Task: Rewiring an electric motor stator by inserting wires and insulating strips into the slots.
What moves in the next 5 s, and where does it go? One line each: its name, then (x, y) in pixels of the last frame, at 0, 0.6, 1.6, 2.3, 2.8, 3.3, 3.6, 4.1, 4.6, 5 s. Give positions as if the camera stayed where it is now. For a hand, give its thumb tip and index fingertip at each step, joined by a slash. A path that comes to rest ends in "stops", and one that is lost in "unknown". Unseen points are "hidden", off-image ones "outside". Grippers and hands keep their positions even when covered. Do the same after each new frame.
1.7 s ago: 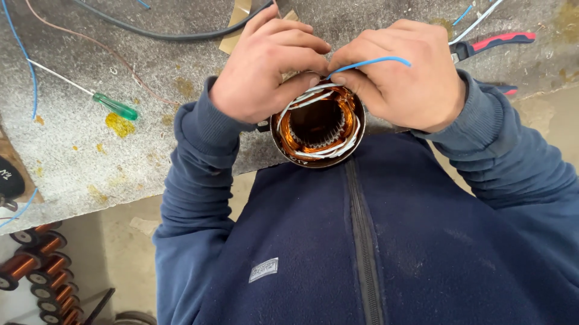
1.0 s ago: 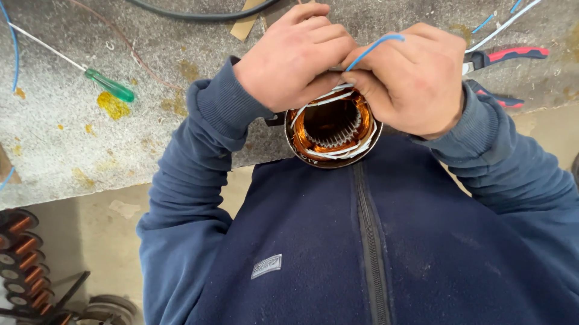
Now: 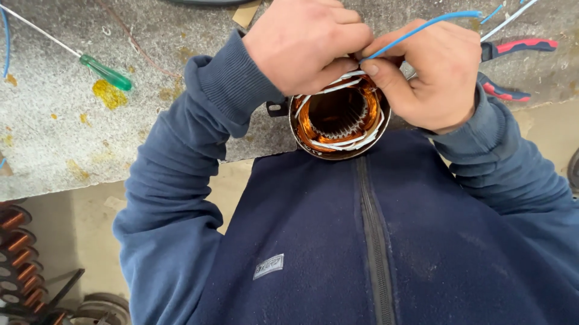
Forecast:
long white insulating sleeve: (509, 20) (552, 10) (516, 62) outside (441, 70) (435, 72) outside outside (416, 47) (420, 48)
thick blue lead wire: (418, 29) (379, 39) (427, 5) (427, 5) (427, 5) (427, 5) (477, 19) (473, 23) (438, 22) (442, 22)
left hand: (348, 69)/(342, 53) (341, 67)/(353, 57) (338, 115)/(348, 108) (389, 122)/(389, 104) (369, 79)/(373, 60) (376, 68)/(385, 54) (379, 71)/(388, 57) (375, 70)/(380, 53) (368, 55)/(378, 45) (371, 53)/(379, 43)
right hand: (369, 60)/(380, 52) (518, 47)/(525, 39) (557, 70)/(552, 62) (431, 122)/(433, 110) (480, 84)/(467, 63) (474, 93)/(462, 61) (456, 74)/(458, 63) (451, 57)/(458, 52) (470, 39)/(476, 35) (473, 48)/(466, 39)

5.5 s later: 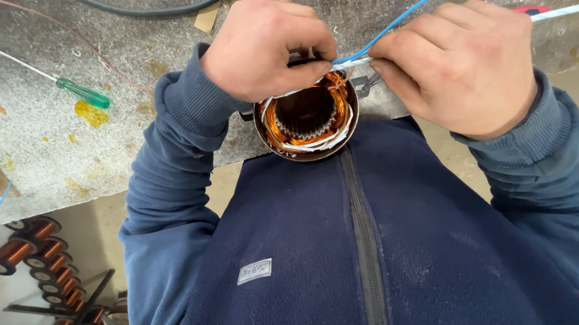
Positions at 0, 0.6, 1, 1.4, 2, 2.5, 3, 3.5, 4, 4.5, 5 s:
long white insulating sleeve: (538, 17) (562, 24) (565, 73) outside (576, 11) (577, 6) outside outside outside stops
thick blue lead wire: (385, 32) (383, 13) (383, 13) (383, 13) hidden hidden hidden hidden hidden hidden hidden
left hand: (317, 68)/(318, 60) (323, 84)/(335, 44) (388, 150)/(390, 131) (401, 159)/(388, 157) (407, 156)/(405, 138) (392, 153)/(399, 140) (395, 153)/(394, 142) (423, 141)/(417, 129) (424, 139)/(423, 129) (426, 147)/(422, 131) (430, 145)/(426, 134)
right hand: (386, 60)/(391, 54) (403, 70)/(406, 61) (407, 133)/(411, 123) (416, 155)/(413, 141) (436, 123)/(438, 116) (437, 124)/(438, 120) (442, 126)/(441, 123) (438, 126)/(434, 121) (441, 125)/(441, 120) (450, 124)/(454, 117) (448, 126)/(452, 118)

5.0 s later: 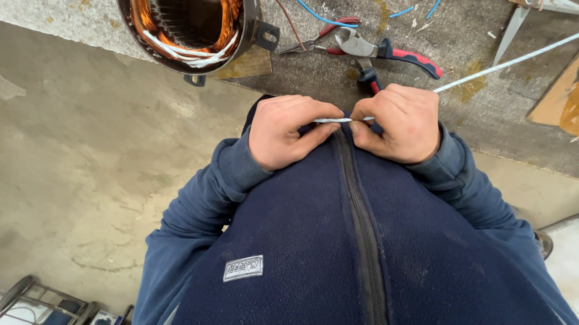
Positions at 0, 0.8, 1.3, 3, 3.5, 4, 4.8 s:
long white insulating sleeve: (489, 70) (499, 82) (493, 105) (455, 33) (430, 39) (383, 39) (416, 38)
red and black cable cutters: (377, 58) (377, 58) (377, 58) (377, 58) (377, 58) (377, 58) (410, 115)
left hand: (334, 129)/(336, 117) (316, 106)/(305, 74) (341, 103)/(292, 50) (360, 132)/(383, 91) (357, 125)/(379, 86) (341, 128)/(357, 82) (341, 134)/(369, 88)
right hand: (352, 123)/(360, 116) (358, 106)/(368, 101) (352, 92)/(358, 92) unknown

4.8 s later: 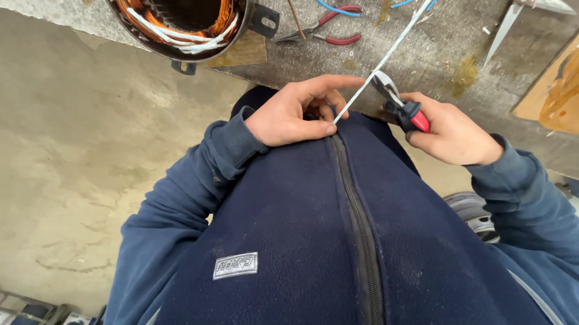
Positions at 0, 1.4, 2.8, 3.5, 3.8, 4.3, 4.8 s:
long white insulating sleeve: (407, 30) (417, 36) outside stops
short white sleeve piece: hidden hidden (345, 105) (342, 129) (333, 126) (364, 154) (551, 61)
red and black cable cutters: (404, 110) (394, 120) (424, 104) (421, 183) stops
left hand: (331, 129)/(360, 81) (324, 128)/(358, 93) (336, 110)/(348, 99) (332, 140)/(330, 121) (329, 145)/(318, 129) (327, 159)/(343, 155) (481, 4)/outside
right hand: (410, 137)/(393, 106) (404, 142)/(382, 100) (408, 116)/(423, 88) (348, 126)/(348, 116) (342, 120)/(340, 108) (346, 155)/(359, 136) (561, 75)/(553, 65)

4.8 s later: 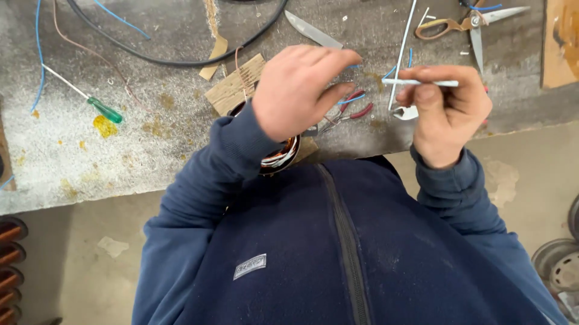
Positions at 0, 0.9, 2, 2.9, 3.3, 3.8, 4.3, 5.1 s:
short white sleeve piece: (420, 82) (389, 84) (371, 95) (292, 73) (301, 80) (300, 66) (287, 79) (286, 81)
thick blue lead wire: (356, 66) (354, 89) (336, 89) (296, 83) (302, 79) (296, 81) (286, 91) (296, 80)
left hand: (349, 87)/(352, 59) (344, 93)/(349, 76) (325, 103)/(335, 72) (278, 94)/(290, 82) (286, 91)/(293, 72) (275, 97)/(277, 79) (271, 102)/(271, 86) (270, 102)/(272, 90)
right hand: (427, 86)/(427, 82) (390, 84)/(396, 73) (368, 93)/(381, 81) (276, 73)/(282, 64) (286, 76)/(293, 66) (292, 70)/(297, 60) (281, 82)/(283, 72) (279, 88)/(282, 79)

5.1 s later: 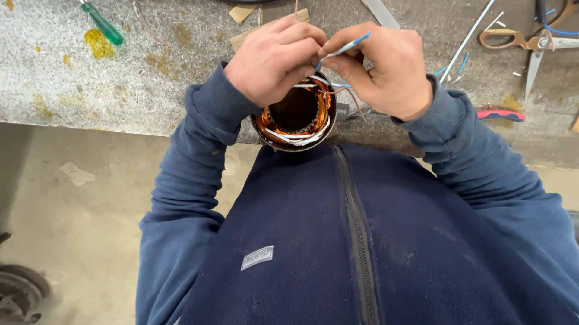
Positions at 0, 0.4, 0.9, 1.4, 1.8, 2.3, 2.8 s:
short white sleeve piece: (339, 51) (336, 52) (336, 54) (343, 65) stops
thick blue lead wire: (339, 51) (334, 54) (335, 54) (354, 66) (346, 65) (356, 65) (351, 66)
left hand: (310, 71)/(317, 58) (308, 76)/(320, 61) (308, 78)/(314, 67) (312, 79)/(313, 68) (315, 80)/(310, 69) (313, 80)/(315, 68) (314, 69)/(333, 34)
right hand: (329, 57)/(336, 48) (332, 57)/(333, 47) (332, 63)/(331, 53) (336, 73)/(336, 64) (334, 72)/(335, 64) (336, 72)/(337, 63) (340, 70)/(341, 62)

